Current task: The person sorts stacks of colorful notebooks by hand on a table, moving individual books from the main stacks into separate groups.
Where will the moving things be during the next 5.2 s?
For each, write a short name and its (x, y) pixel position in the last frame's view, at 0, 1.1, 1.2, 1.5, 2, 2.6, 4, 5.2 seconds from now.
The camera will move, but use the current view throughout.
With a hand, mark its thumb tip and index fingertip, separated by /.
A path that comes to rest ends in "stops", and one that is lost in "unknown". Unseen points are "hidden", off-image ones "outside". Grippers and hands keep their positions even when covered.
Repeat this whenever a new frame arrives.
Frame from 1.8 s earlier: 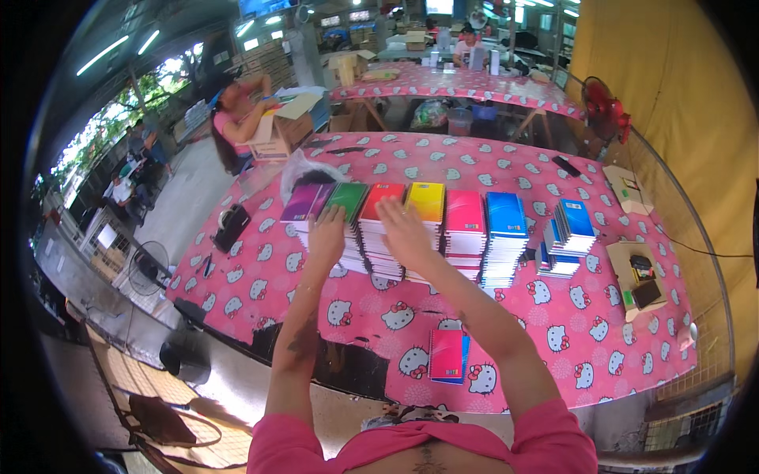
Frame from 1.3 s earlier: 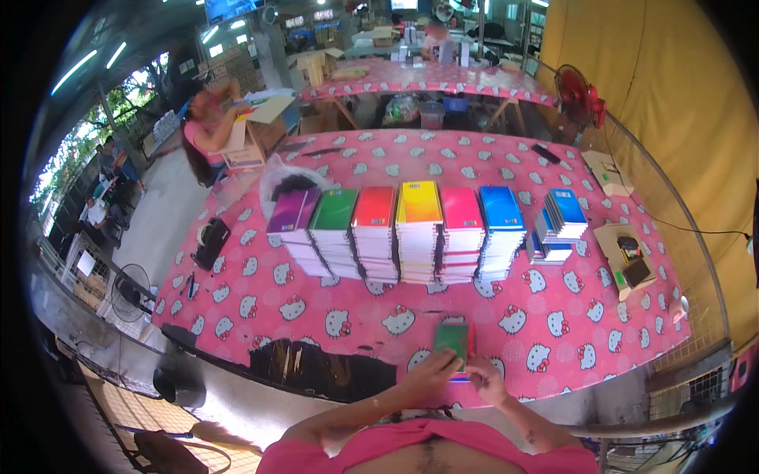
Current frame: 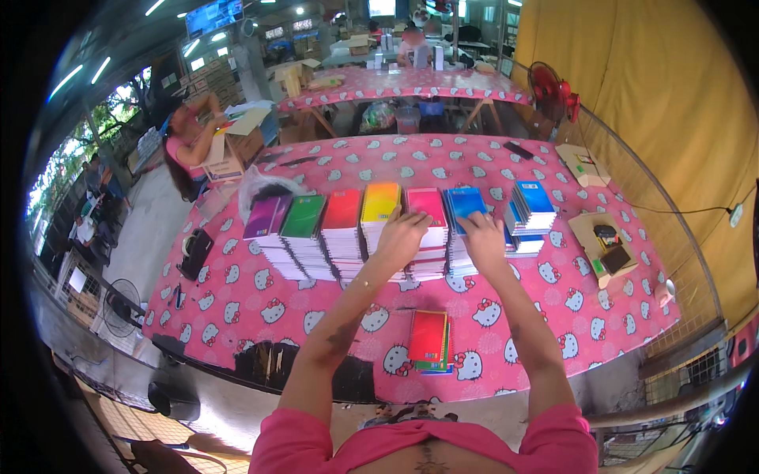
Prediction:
bundle of assorted spiral notebooks: (433, 353) (433, 353) (433, 353) (433, 353) (431, 342) (434, 349) (443, 356) (537, 184)
pink spiral notebook: (426, 207) (449, 339) (450, 339) (452, 335) hidden hidden hidden hidden
blue spiral notebook: (467, 209) (457, 362) (457, 361) (459, 359) hidden hidden hidden hidden
purple spiral notebook: (267, 217) (267, 216) (265, 214) (268, 215) (442, 342) (437, 360) hidden hidden
left hand: (422, 235)/(426, 213) (277, 234)/(285, 224) (275, 233)/(283, 225) (272, 223)/(272, 213) (442, 378)/(447, 359) (425, 365)/(416, 328) (440, 379)/(441, 342) (518, 178)/(517, 185)
right hand: (471, 239)/(465, 219) (446, 346)/(467, 328) (444, 348)/(466, 329) (446, 344)/(467, 325) (463, 329)/(455, 332) (433, 361)/(447, 331) (427, 370)/(437, 344) (556, 171)/(548, 181)

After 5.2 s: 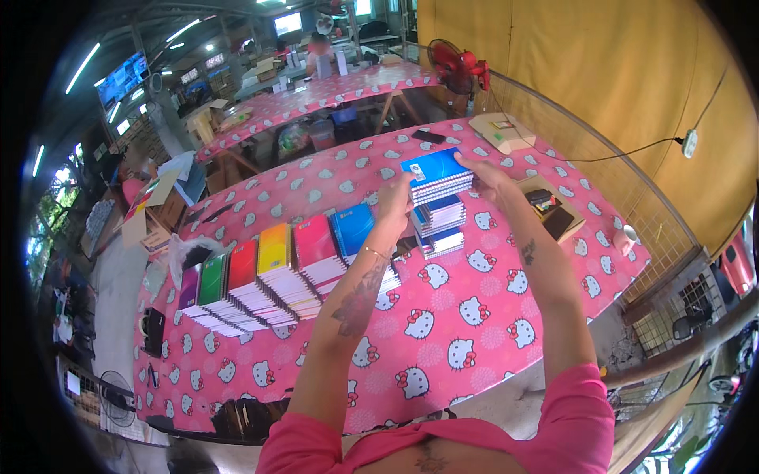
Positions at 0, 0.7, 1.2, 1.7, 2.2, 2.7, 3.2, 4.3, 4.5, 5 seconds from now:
bundle of assorted spiral notebooks: hidden hidden hidden (374, 376) (374, 376) (374, 376) (374, 376) (358, 376) (356, 383) (356, 383)
pink spiral notebook: (314, 241) (314, 241) (319, 238) (356, 384) (346, 375) (346, 375) hidden hidden hidden hidden
yellow spiral notebook: (274, 248) (274, 248) (274, 248) (274, 248) (280, 247) (374, 374) (385, 365) hidden hidden hidden
red spiral notebook: (243, 264) (243, 264) (243, 264) (243, 264) (240, 264) (231, 275) (361, 383) (265, 403) stops
green spiral notebook: (213, 278) (213, 278) (213, 278) (213, 278) (213, 278) (213, 278) (213, 278) (359, 370) (359, 377) (359, 377)
left hand: (412, 175)/(414, 182) (428, 175)/(420, 189) (326, 265)/(329, 247) (350, 349)/(351, 358) (264, 296)/(247, 274) (257, 284)/(254, 267) (364, 353)/(361, 349) (368, 397)/(369, 380) (348, 366)/(337, 339) (281, 275)/(276, 250)
right hand: (456, 154)/(453, 166) (462, 158)/(457, 168) (382, 253)/(370, 237) (398, 349)/(396, 337) (298, 263)/(288, 249) (397, 351)/(381, 354) (391, 340)/(377, 335) (386, 356)/(398, 343) (385, 342)/(393, 324) (367, 252)/(362, 231)

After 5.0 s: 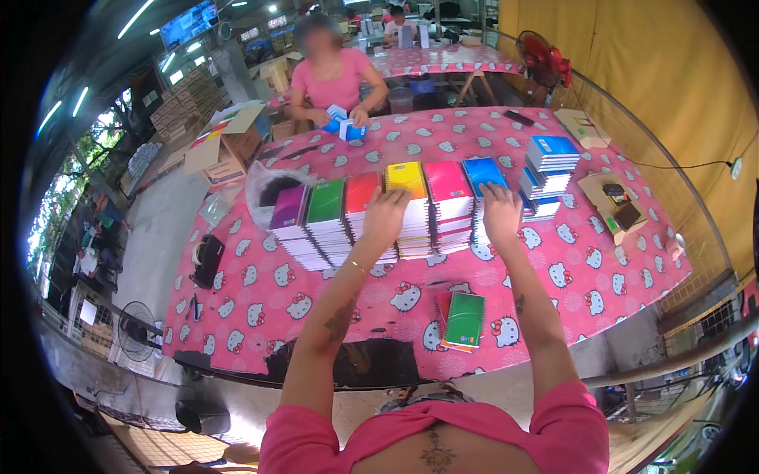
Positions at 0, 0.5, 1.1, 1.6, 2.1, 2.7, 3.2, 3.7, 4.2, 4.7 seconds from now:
bundle of assorted spiral notebooks: (460, 324) (460, 324) (460, 324) (460, 324) (457, 322) (464, 326) (467, 326) (469, 330) (548, 239) (564, 128)
yellow spiral notebook: (406, 180) (460, 325) (465, 315) (465, 315) hidden hidden hidden hidden hidden hidden
blue spiral notebook: (485, 177) (480, 314) (487, 320) hidden hidden hidden hidden hidden hidden hidden
pink spiral notebook: (447, 180) (447, 180) (458, 185) (474, 316) hidden hidden hidden hidden hidden hidden
purple spiral notebook: (287, 207) (287, 207) (302, 203) (308, 205) (462, 313) hidden hidden hidden hidden hidden
left hand: (403, 209)/(407, 183) (487, 303)/(473, 293) (293, 235)/(293, 214) (319, 235)/(318, 208) (453, 315)/(442, 305) (459, 339)/(448, 301) (456, 348)/(454, 305) (465, 353)/(466, 313) (521, 261)/(539, 229) (489, 287)/(487, 266)
right hand: (489, 201)/(488, 182) (483, 301)/(475, 288) (467, 208)/(462, 190) (498, 306)/(486, 291) (467, 298)/(478, 291) (455, 341)/(481, 304) (455, 341)/(479, 314) (463, 345)/(480, 317) (578, 246)/(557, 243) (575, 132)/(569, 139)

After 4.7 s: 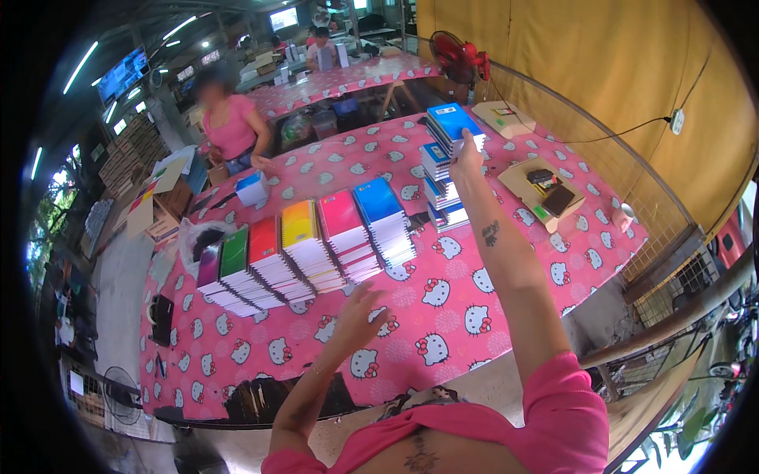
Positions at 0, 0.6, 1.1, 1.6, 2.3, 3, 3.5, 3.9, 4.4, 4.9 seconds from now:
bundle of assorted spiral notebooks: hidden hidden (394, 295) (383, 351) stops
pink spiral notebook: (340, 212) (340, 212) (339, 242) (385, 357) hidden hidden hidden hidden hidden hidden
yellow spiral notebook: (299, 223) (299, 223) (299, 223) (300, 221) (404, 355) hidden hidden hidden hidden hidden
red spiral notebook: (263, 239) (263, 239) (263, 239) (266, 237) (355, 355) stops
green spiral notebook: (235, 252) (235, 252) (235, 252) (235, 252) (235, 252) (376, 354) stops
yellow spiral notebook: hidden hidden hidden hidden (299, 226) (299, 226) (299, 226) (299, 226) (302, 233) (401, 331)
left hand: (391, 312)/(385, 292) (369, 283)/(358, 260) (335, 247)/(333, 233) (300, 265)/(289, 251) (341, 325)/(340, 306) (259, 286)/(252, 264) (273, 278)/(256, 253) (232, 286)/(216, 259) (318, 252)/(320, 239) (284, 263)/(279, 241)
right hand: (468, 127)/(465, 136) (447, 159)/(461, 163) (404, 323)/(396, 309) (314, 251)/(304, 227) (428, 314)/(420, 295) (393, 336)/(414, 315) (441, 332)/(445, 319) (413, 345)/(424, 326) (398, 348)/(429, 317) (414, 323)/(419, 313)

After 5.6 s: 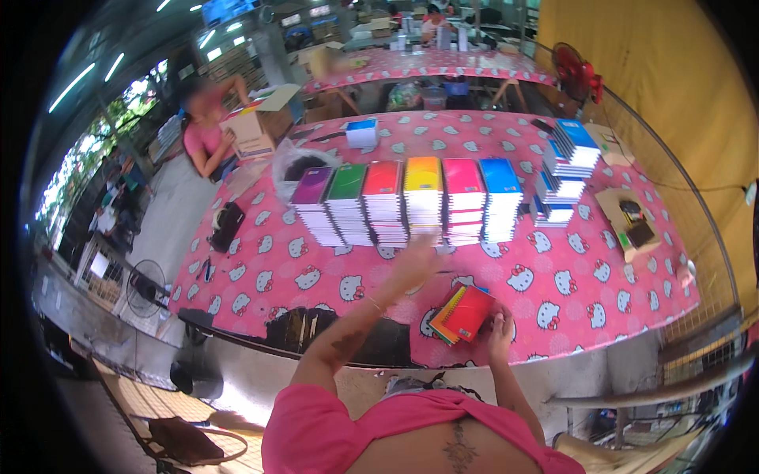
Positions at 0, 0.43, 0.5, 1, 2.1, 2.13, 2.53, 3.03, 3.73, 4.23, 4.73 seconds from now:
bundle of assorted spiral notebooks: (459, 316) (459, 316) (459, 316) (477, 325) (450, 312) (451, 312) (452, 312) (458, 315) (489, 313) (574, 256) (582, 248)
purple spiral notebook: (312, 185) (321, 183) (319, 177) (492, 320) hidden hidden hidden hidden hidden hidden hidden
left hand: (446, 256)/(437, 230) (309, 190)/(293, 191) (315, 181)/(300, 178) (482, 313)/(486, 283) (448, 331)/(440, 297) (447, 331)/(439, 297) (449, 335)/(438, 297) (448, 329)/(443, 279) (472, 333)/(486, 312) (463, 328)/(473, 300) (432, 329)/(434, 304)
right hand: (501, 315)/(503, 307) (494, 306)/(503, 299) (493, 307)/(506, 299) (501, 308)/(498, 306) (437, 331)/(466, 301) (436, 332)/(465, 301) (445, 329)/(475, 302) (447, 334)/(463, 302) (517, 313)/(492, 314) (582, 256)/(581, 262) (592, 247)/(588, 256)

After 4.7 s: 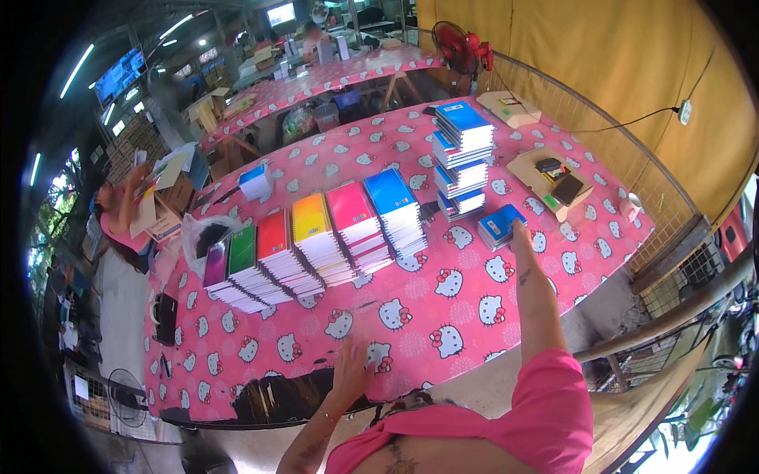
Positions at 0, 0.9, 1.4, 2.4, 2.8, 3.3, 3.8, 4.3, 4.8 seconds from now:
bundle of assorted spiral notebooks: (502, 225) (481, 239) stops
green spiral notebook: (243, 249) (243, 249) (243, 249) (298, 284) (392, 350) (383, 363) stops
pink spiral notebook: (350, 205) (381, 321) (390, 351) hidden hidden hidden hidden hidden hidden
yellow spiral notebook: (311, 217) (311, 217) (306, 220) (390, 371) hidden hidden hidden hidden hidden
red spiral notebook: (274, 233) (274, 233) (271, 235) (379, 347) (379, 347) hidden hidden hidden hidden
green spiral notebook: hidden hidden hidden (279, 298) (301, 283) (225, 266) stops
yellow spiral notebook: hidden hidden hidden (315, 220) (315, 220) (310, 217) (384, 327) stops
red spiral notebook: hidden hidden hidden (279, 235) (279, 235) (276, 235) (379, 365) stops
blue spiral notebook: hidden (370, 201) (370, 201) (370, 201) (370, 201) (370, 201) (370, 201) (375, 235) (376, 167)
left hand: (374, 365)/(365, 342) (371, 356)/(378, 343) (277, 251)/(264, 231) (310, 318)/(316, 297) (331, 323)/(337, 298) (283, 258)/(280, 236) (401, 336)/(387, 336) (329, 232)/(328, 221) (349, 241)/(353, 229)
right hand: (512, 221)/(512, 230) (418, 331)/(403, 327) (315, 246)/(301, 229) (314, 276)/(313, 262) (416, 341)/(426, 321) (333, 240)/(323, 220) (414, 322)/(411, 308) (400, 254)/(389, 245) (402, 193)/(390, 180)

